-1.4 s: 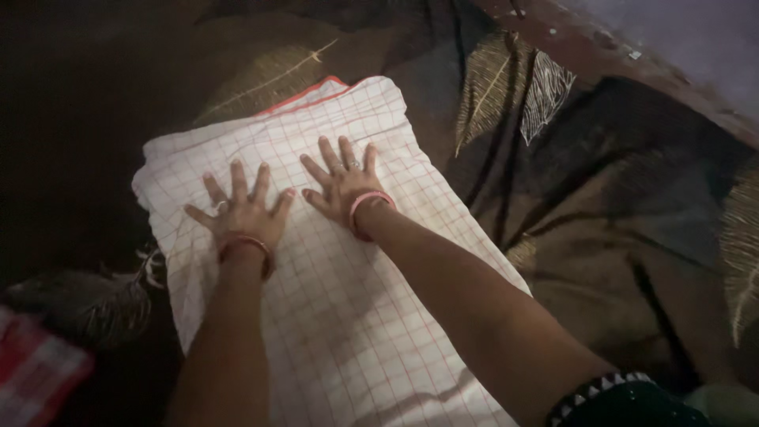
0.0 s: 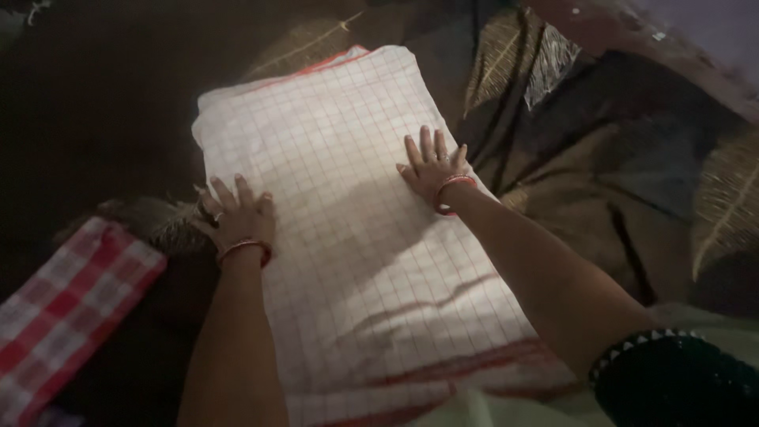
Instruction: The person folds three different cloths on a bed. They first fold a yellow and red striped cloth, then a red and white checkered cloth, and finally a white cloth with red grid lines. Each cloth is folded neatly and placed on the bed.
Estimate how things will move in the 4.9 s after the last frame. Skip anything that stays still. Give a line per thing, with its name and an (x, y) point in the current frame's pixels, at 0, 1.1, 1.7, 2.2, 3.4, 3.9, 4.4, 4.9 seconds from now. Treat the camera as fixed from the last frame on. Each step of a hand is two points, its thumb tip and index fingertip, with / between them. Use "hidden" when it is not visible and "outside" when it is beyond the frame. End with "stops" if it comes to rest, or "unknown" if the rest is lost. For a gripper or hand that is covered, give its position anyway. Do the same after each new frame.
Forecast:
white cloth with red grid lines: (356, 231) (359, 204) (333, 206) (313, 164) (341, 185) (345, 184) (302, 3) (352, 199)
left hand: (267, 195)/(238, 176) (263, 286)/(249, 289) (179, 241)/(188, 248) (15, 154)/(46, 136) (42, 173)/(84, 111) (104, 177)/(112, 158) outside (223, 305)/(230, 307)
right hand: (403, 167)/(410, 138) (466, 210)/(496, 203) (433, 192)/(431, 214) (469, 64)/(445, 71) (543, 46)/(539, 44) (509, 46)/(485, 6) outside (497, 246)/(484, 229)

